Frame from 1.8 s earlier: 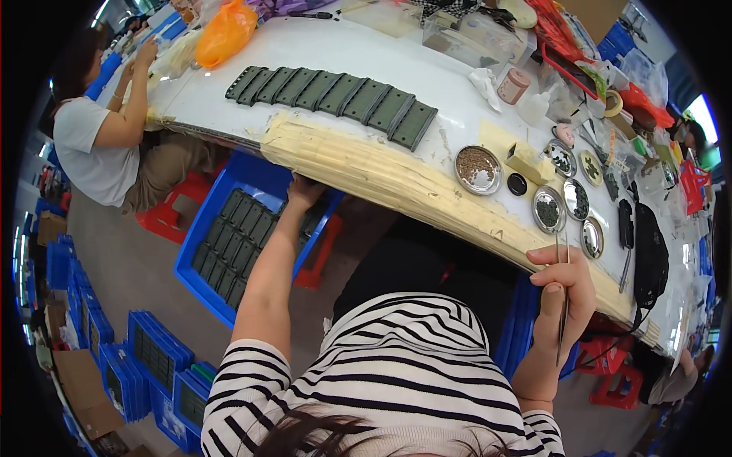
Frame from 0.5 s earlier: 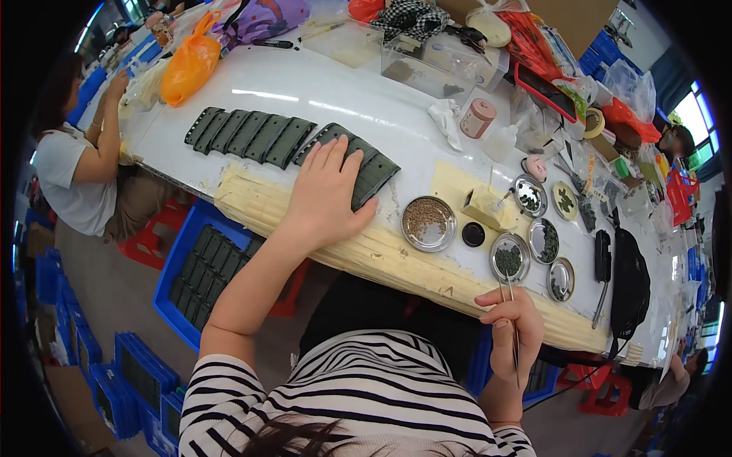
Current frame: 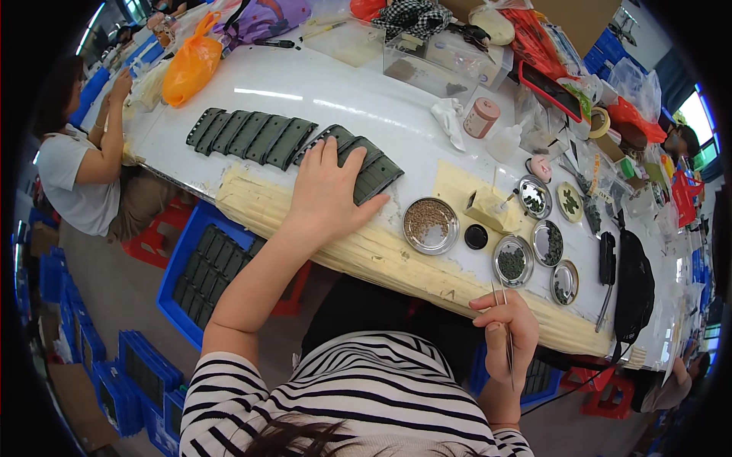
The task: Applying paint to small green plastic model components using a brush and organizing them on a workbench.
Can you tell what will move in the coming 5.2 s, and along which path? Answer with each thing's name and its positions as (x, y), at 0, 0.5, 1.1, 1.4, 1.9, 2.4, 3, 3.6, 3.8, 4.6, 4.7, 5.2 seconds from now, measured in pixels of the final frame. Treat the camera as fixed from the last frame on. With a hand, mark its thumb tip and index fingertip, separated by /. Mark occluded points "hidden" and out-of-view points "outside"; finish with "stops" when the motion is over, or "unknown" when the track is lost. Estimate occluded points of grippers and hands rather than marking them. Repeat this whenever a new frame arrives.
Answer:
metal tweezers: (507, 329) (503, 329) (501, 327) (489, 325) (428, 287) (294, 307) (564, 277) (556, 288) (553, 315) (550, 307) (545, 300) (508, 282)
bunch of green plastic panels: (355, 165) (356, 162) (250, 173) (179, 241) hidden hidden hidden hidden hidden hidden hidden hidden
pair of green plastic panels: (281, 141) (281, 141) (281, 141) (281, 141) (281, 141) (281, 141) (281, 141) (297, 140) (304, 145) (201, 230) (192, 249) hidden
left hand: (372, 192)/(358, 150) (368, 194)/(361, 147) (263, 209)/(228, 156) (185, 252)/(168, 240) (257, 214)/(248, 199) (264, 215)/(259, 199) (198, 232)/(191, 233) (310, 157)/(292, 119) (312, 171)/(296, 127) (197, 262)/(194, 216) (193, 266)/(185, 241) (232, 196)/(220, 181)
right hand: (483, 320)/(481, 320) (479, 322)/(478, 320) (478, 322)/(475, 319) (461, 326)/(461, 323) (377, 353)/(404, 349) outside (556, 301)/(572, 273) (559, 298)/(565, 293) (548, 314)/(557, 307) (548, 310)/(554, 306) (542, 301)/(549, 296) (508, 288)/(520, 284)

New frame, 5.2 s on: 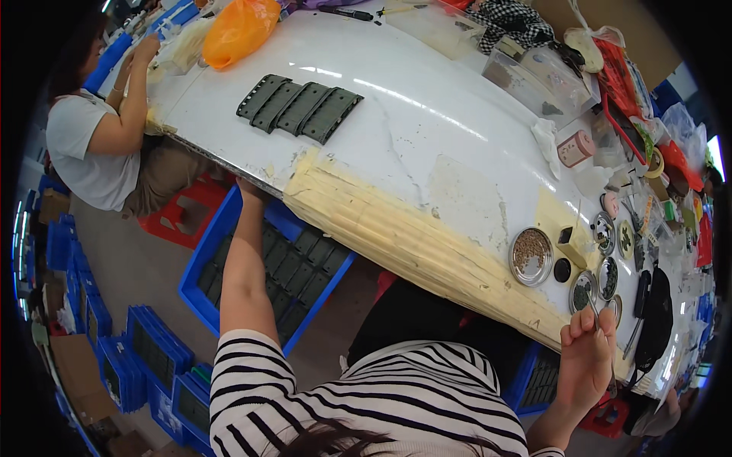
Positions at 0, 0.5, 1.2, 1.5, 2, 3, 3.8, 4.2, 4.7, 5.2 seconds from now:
metal tweezers: (599, 328) (593, 319) (591, 336) (590, 343) (593, 335) hidden (597, 338) (600, 338) (595, 348) (598, 349)
bunch of green plastic panels: hidden hidden hidden hidden hidden (306, 243) (257, 246) (268, 125) (502, 123) (506, 127)
left hand: (274, 175)/(261, 158) (283, 171)/(272, 155) (304, 195)/(304, 190) (337, 201)/(339, 192) (353, 208)/(346, 196) (319, 246)/(311, 217) (250, 248)/(253, 237) (246, 124)/(266, 104) (511, 119)/(480, 56) (293, 156)/(269, 140)
right hand: (602, 335)/(605, 329) (594, 324)/(597, 319) (590, 340)/(595, 335) (587, 347)/(592, 340) (588, 334)/(592, 329) unknown

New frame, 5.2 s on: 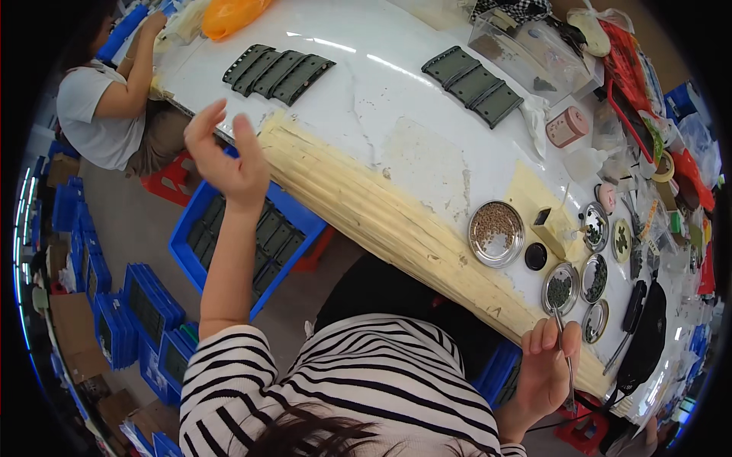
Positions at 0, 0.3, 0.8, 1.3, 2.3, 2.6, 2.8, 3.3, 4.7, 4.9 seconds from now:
metal tweezers: (566, 354) (556, 347) (548, 345) (548, 344) (549, 341) (553, 355) (555, 356) (556, 356) (553, 357) (547, 355)
bunch of green plastic panels: (278, 232) (278, 232) (278, 232) (282, 221) (215, 126) (492, 67) (498, 91) (483, 80) stops
bunch of green plastic panels: hidden hidden hidden hidden hidden hidden hidden hidden (219, 217) (174, 201)
left hand: (252, 117)/(229, 103) (288, 259)/(270, 226) (291, 235)/(284, 217) (289, 241)/(284, 233) (209, 149)/(205, 147) (470, 69)/(449, 55) (492, 83)/(484, 68) (402, 40)/(394, 21) (223, 217)/(221, 228) (177, 205)/(176, 212)
right hand: (558, 357)/(565, 349) (543, 351)/(553, 343) (531, 349)/(543, 343) (528, 346)/(540, 340) (526, 348)/(541, 339) (530, 359)/(546, 350) (531, 359)/(547, 351) (538, 358)/(548, 351) (551, 382)/(545, 361) (546, 372)/(540, 357)

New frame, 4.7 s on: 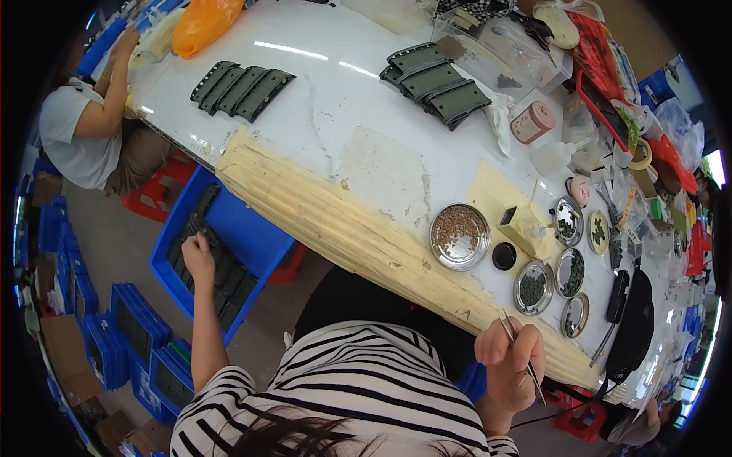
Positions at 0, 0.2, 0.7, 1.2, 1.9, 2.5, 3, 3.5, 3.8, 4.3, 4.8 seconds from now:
metal tweezers: (525, 358) (518, 355) (526, 371) (529, 367) (498, 374) (502, 373) (511, 364) (511, 376) (515, 372) (511, 371) (466, 369)
bunch of green plastic panels: (197, 232) (152, 219) (445, 61) (441, 76) (441, 76) (441, 76) (441, 76) (441, 76) hidden hidden hidden
bunch of green plastic panels: (232, 280) (232, 280) (232, 280) (232, 280) (232, 280) (233, 271) (198, 279) (392, 73) (449, 70) (445, 66) (445, 66)
left hand: (201, 232)/(200, 243) (155, 222)/(155, 229) (434, 60)/(410, 51) (300, 45)/(285, 44) (242, 291)/(230, 278) (238, 288)/(234, 283) (205, 278)/(200, 280) (372, 63)/(351, 56) (464, 67)/(447, 43) (404, 36)/(388, 29) (214, 215)/(201, 199)
right hand: (522, 383)/(518, 362) (516, 374)/(512, 358) (523, 386)/(519, 373) (526, 383)/(520, 370) (490, 407)/(495, 380) (497, 401)/(499, 380) (506, 392)/(505, 371) (504, 410)/(506, 386) (507, 402)/(507, 381) (503, 400)/(504, 380) (456, 402)/(466, 378)

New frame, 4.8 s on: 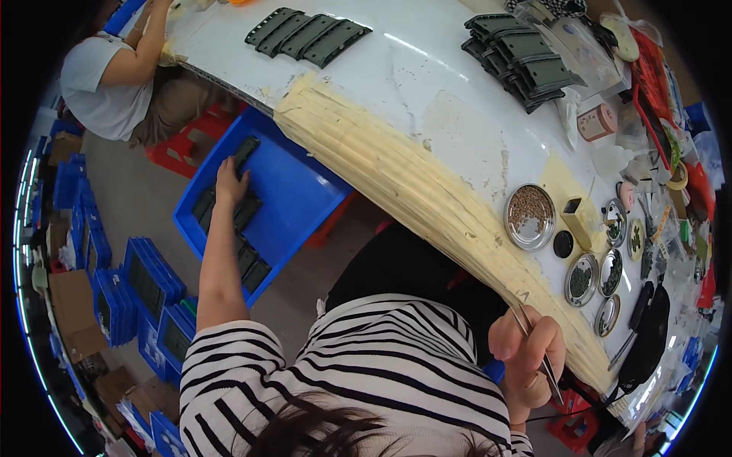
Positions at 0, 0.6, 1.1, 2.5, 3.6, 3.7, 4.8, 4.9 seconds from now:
bunch of green plastic panels: (244, 153) (282, 183) (247, 216) (201, 198) (474, 97) (473, 103) (472, 117) (472, 117)
left hand: (247, 171)/(235, 153) (284, 194)/(270, 171) (248, 218)/(238, 201) (194, 204)/(200, 205) (454, 98)/(437, 86) (458, 102)/(445, 87) (249, 195)/(235, 178) (249, 195)/(232, 184)
right hand: (530, 382)/(532, 359) (533, 375)/(534, 354) (519, 392)/(526, 367) (526, 377)/(532, 358) (516, 376)/(530, 361) (515, 377)/(530, 361) (508, 383)/(519, 364) (508, 385)/(520, 366)

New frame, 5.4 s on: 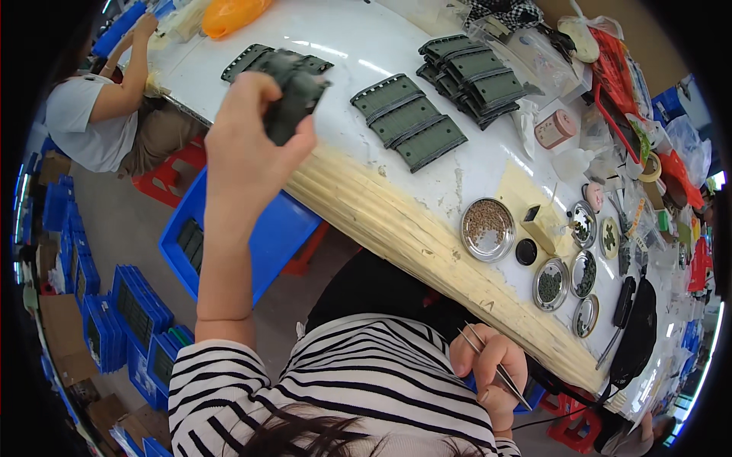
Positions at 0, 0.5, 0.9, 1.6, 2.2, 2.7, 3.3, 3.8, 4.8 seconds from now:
metal tweezers: (496, 366) (504, 368) (501, 366) (488, 372) (489, 369) (494, 373) (484, 373) (465, 380) (477, 373)
bunch of green plastic panels: (292, 94) (425, 110) (397, 120) stops
bunch of green plastic panels: (232, 289) (232, 289) (232, 289) (231, 286) (217, 152) (423, 120) (399, 101) stops
bunch of green plastic panels: (190, 240) (190, 240) (190, 240) (190, 240) (190, 240) (190, 240) (190, 240) (198, 256) (266, 240)
left hand: (302, 118)/(272, 96) (429, 120)/(417, 83) (221, 241)/(210, 231) (231, 303)/(225, 297) (206, 176)/(198, 176) (414, 105)/(395, 92) (178, 213)/(167, 208) (206, 259)/(194, 229) (269, 251)/(259, 245)
right hand: (470, 400)/(486, 382) (475, 403)/(493, 385) (473, 405)/(489, 383) (463, 409)/(479, 386) (467, 405)/(476, 384) (469, 405)/(480, 388) (466, 414)/(473, 389) (440, 423)/(457, 398) (447, 409)/(467, 389)

